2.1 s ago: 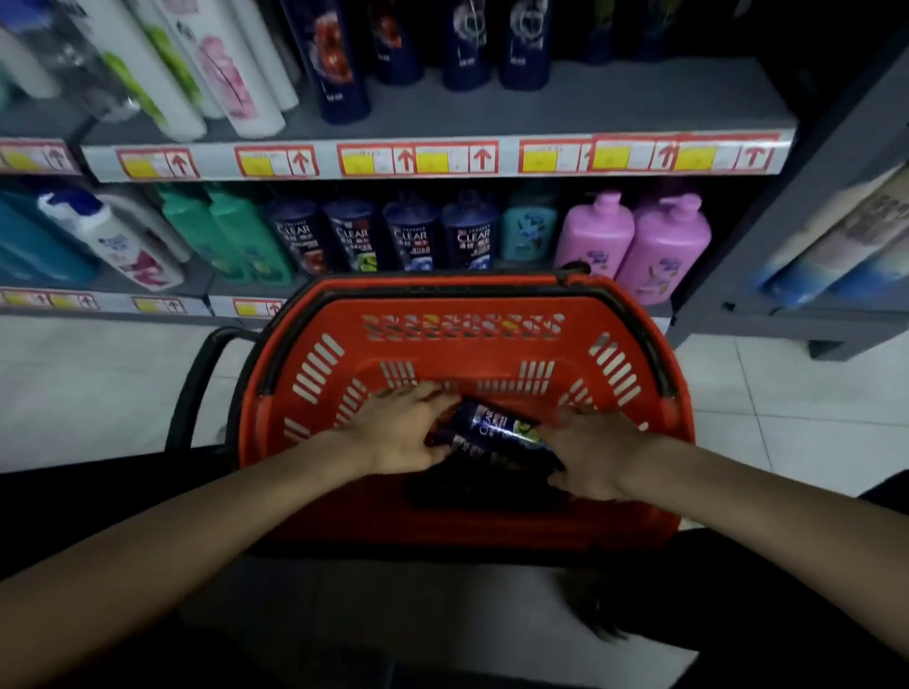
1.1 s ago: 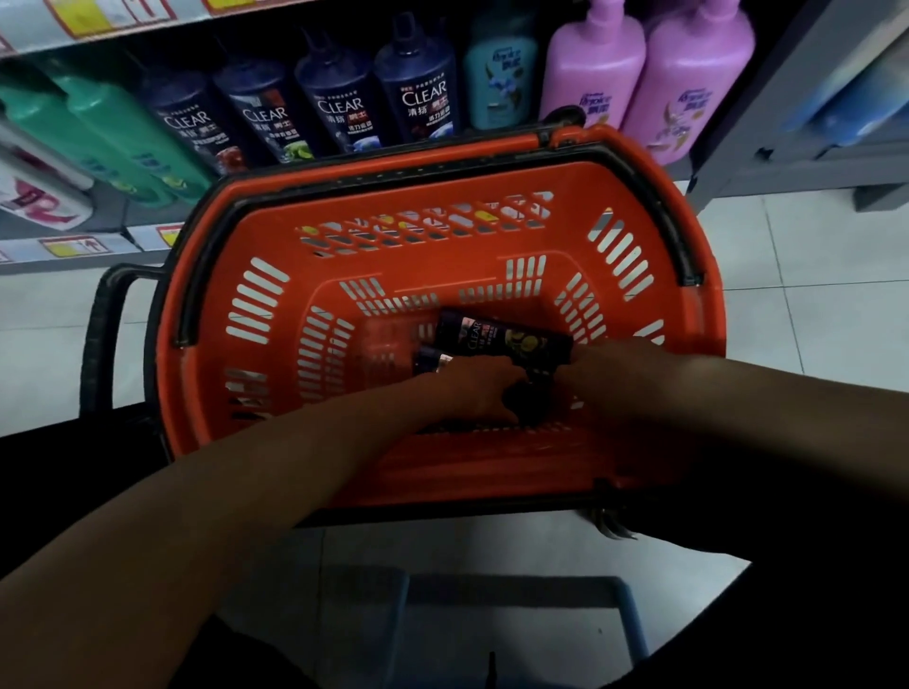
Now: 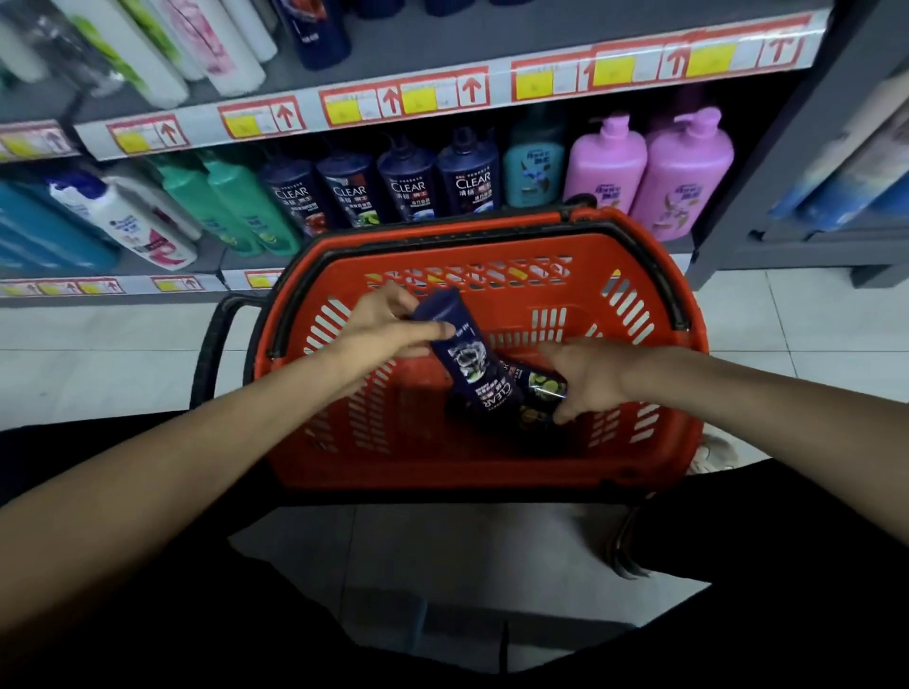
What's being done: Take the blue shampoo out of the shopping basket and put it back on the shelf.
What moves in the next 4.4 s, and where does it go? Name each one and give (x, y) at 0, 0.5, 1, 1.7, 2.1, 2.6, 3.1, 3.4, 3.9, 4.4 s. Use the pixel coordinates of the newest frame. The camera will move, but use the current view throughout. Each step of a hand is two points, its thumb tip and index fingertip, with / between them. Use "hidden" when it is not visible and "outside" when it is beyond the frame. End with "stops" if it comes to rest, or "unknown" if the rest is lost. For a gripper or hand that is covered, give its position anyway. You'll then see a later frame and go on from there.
dark blue Clear shampoo bottle with silver graphic: (470, 357) (457, 274) (487, 254) (466, 145) (454, 121) (453, 6) outside outside outside outside
left hand: (452, 335)/(420, 315) (377, 274)/(381, 269) (454, 269)/(483, 283) (446, 189)/(455, 182) (415, 147)/(454, 150) (420, 95)/(431, 48) outside outside (441, 33)/outside (429, 6)/outside
right hand: (556, 422)/(538, 351) (517, 283)/(532, 261) (552, 220)/(542, 204) (505, 188)/(501, 150) (435, 146)/(473, 152) (396, 40)/(460, 13) outside outside outside (434, 30)/outside

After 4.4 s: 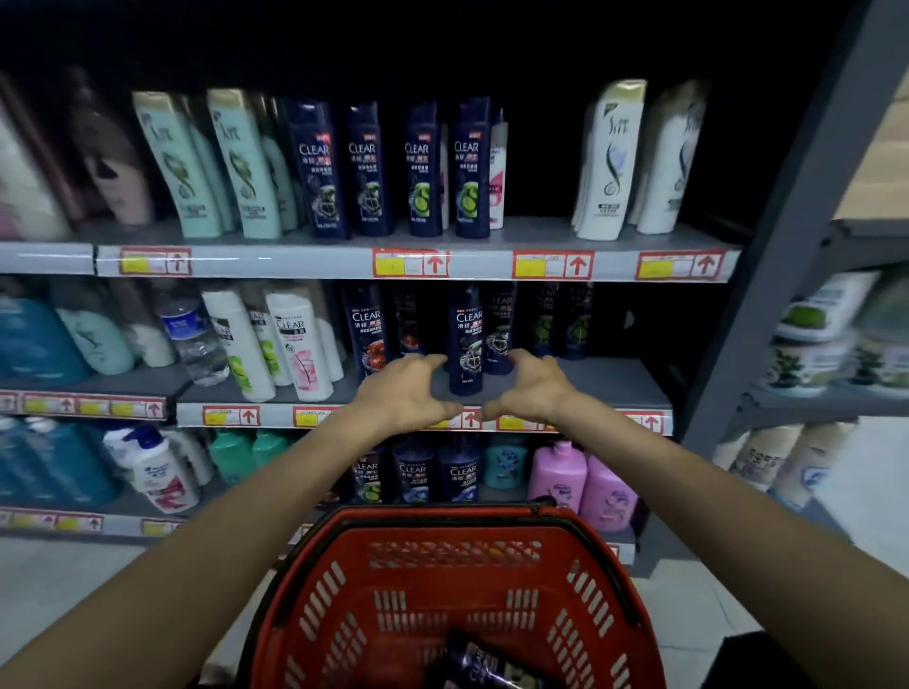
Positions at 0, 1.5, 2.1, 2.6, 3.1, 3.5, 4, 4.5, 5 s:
dark blue Clear shampoo bottle with lime graphic: (497, 665) (497, 665) (497, 665) outside outside outside (591, 591) (583, 507) (620, 510)
left hand: (465, 407)/(444, 353) (354, 659)/(361, 613) (465, 641)/(464, 588) (569, 664)/(588, 638) (582, 682)/(604, 661) outside/(608, 666) (613, 587)/(592, 551) (608, 486)/(582, 469) (604, 450)/(597, 468)
right hand: (467, 417)/(505, 359) outside/(581, 674) outside outside outside outside (663, 658)/(662, 578) (580, 572)/(610, 518) (624, 539)/(603, 516)

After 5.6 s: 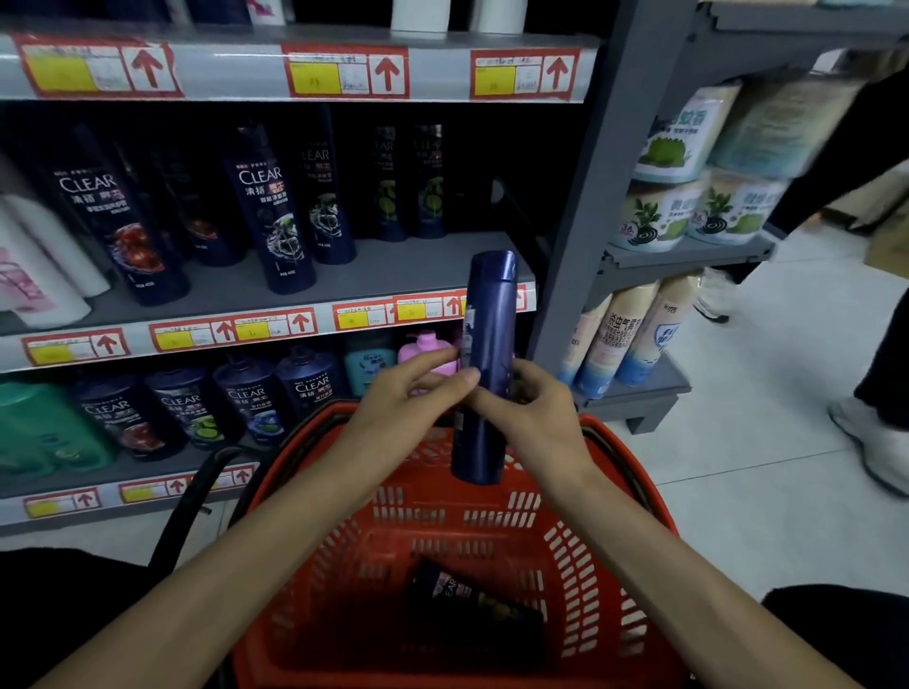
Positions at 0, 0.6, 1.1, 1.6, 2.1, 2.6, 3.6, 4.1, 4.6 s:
dark blue Clear shampoo bottle with lime graphic: (484, 367) (433, 344) (442, 251) (452, 190) (455, 189) (452, 196) stops
left hand: (477, 367)/(475, 344) (437, 346)/(445, 330) (448, 264)/(435, 254) (440, 222)/(425, 199) (445, 233)/(427, 208) (429, 293)/(410, 243) (418, 616)/(447, 555) (435, 585)/(456, 566) (433, 581)/(446, 569)
right hand: (462, 383)/(478, 362) (414, 395)/(450, 360) (426, 304)/(444, 303) (433, 229)/(448, 203) (439, 235)/(460, 216) (443, 302)/(464, 243) (539, 629)/(507, 571) (554, 632)/(525, 600) (569, 643)/(532, 604)

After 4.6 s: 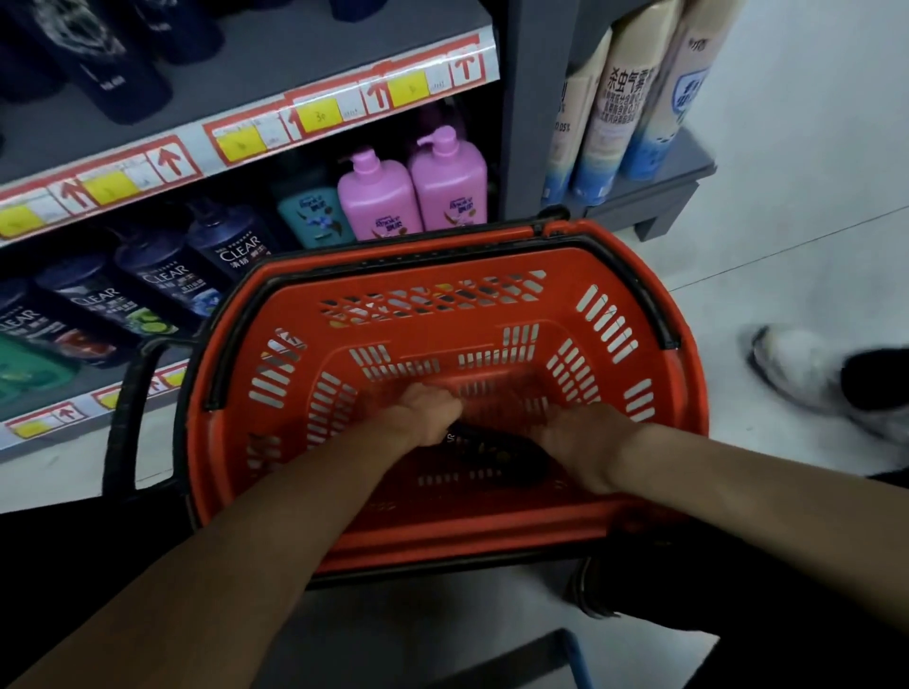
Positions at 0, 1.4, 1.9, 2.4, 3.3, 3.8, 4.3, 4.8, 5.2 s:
dark blue Clear shampoo bottle with lime graphic: (483, 449) (419, 365) (250, 244) (262, 269) (232, 221) (123, 154) outside outside outside
left hand: (435, 426)/(446, 413) (418, 343)/(398, 311) (347, 196)/(315, 173) (311, 123)/(285, 184) (330, 196)/(327, 183) (204, 123)/(239, 146) outside outside outside
right hand: (572, 462)/(533, 433) (546, 414)/(522, 354) (360, 356)/(397, 274) (360, 330)/(373, 256) (334, 300)/(306, 201) (247, 263)/(263, 181) (236, 115)/(254, 62) outside outside

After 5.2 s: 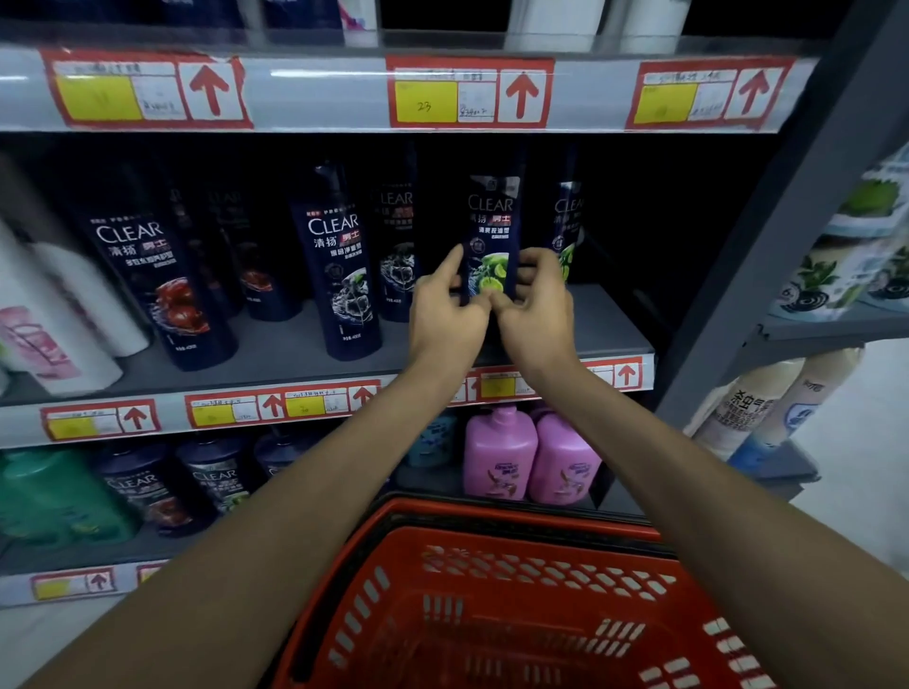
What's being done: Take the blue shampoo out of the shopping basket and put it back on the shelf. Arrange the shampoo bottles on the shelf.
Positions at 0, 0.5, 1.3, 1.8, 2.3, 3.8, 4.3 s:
left hand: (488, 295)/(459, 243) (468, 326)/(451, 256) (500, 417)/(454, 316) (514, 631)/(481, 489) outside/(405, 626) outside/(127, 655) outside
right hand: (486, 288)/(512, 258) (486, 289)/(509, 261) (559, 431)/(594, 326) (660, 677)/(666, 527) outside/(702, 671) (313, 685)/(318, 574) outside/(87, 498)

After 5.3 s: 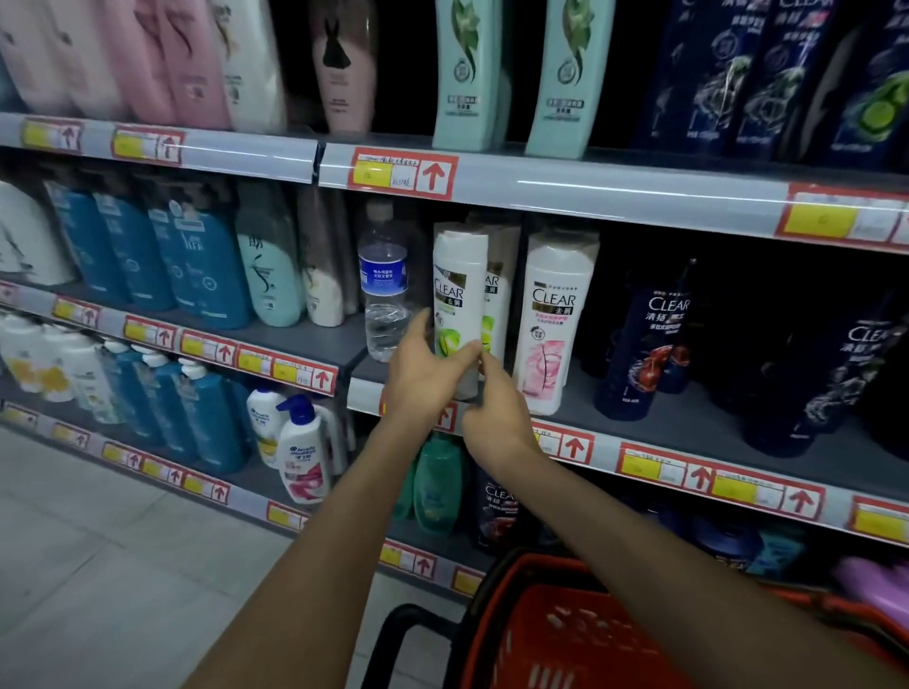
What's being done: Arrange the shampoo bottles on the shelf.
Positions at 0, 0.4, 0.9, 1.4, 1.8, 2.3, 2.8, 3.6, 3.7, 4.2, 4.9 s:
white Clear shampoo bottle with green graphic: (457, 305) (428, 297) (396, 316) (368, 318) (359, 318) (354, 319) (351, 319) (342, 312) (339, 310) (327, 308) (322, 292)
white Clear shampoo bottle with green graphic: (496, 296) (496, 296) (487, 294) (474, 291) (475, 289) (462, 291) (428, 296) (405, 296) (405, 296) (405, 296) (427, 292)
left hand: (485, 344)/(452, 317) (463, 326)/(430, 307) (426, 345)/(390, 323) (401, 340)/(366, 321) (393, 339)/(356, 322) (388, 339)/(352, 323) (389, 338)/(352, 324) (378, 334)/(344, 319) (376, 332)/(341, 318) (365, 328)/(328, 316) (363, 314)/(324, 304)
right hand: (475, 410)/(462, 347) (477, 396)/(475, 349) (472, 372)/(509, 348) (483, 354)/(494, 345) (481, 353)/(494, 345) (448, 350)/(481, 347) (420, 353)/(451, 351) (472, 336)/(495, 338) (471, 333)/(499, 337) (466, 336)/(494, 336) (414, 342)/(459, 339)

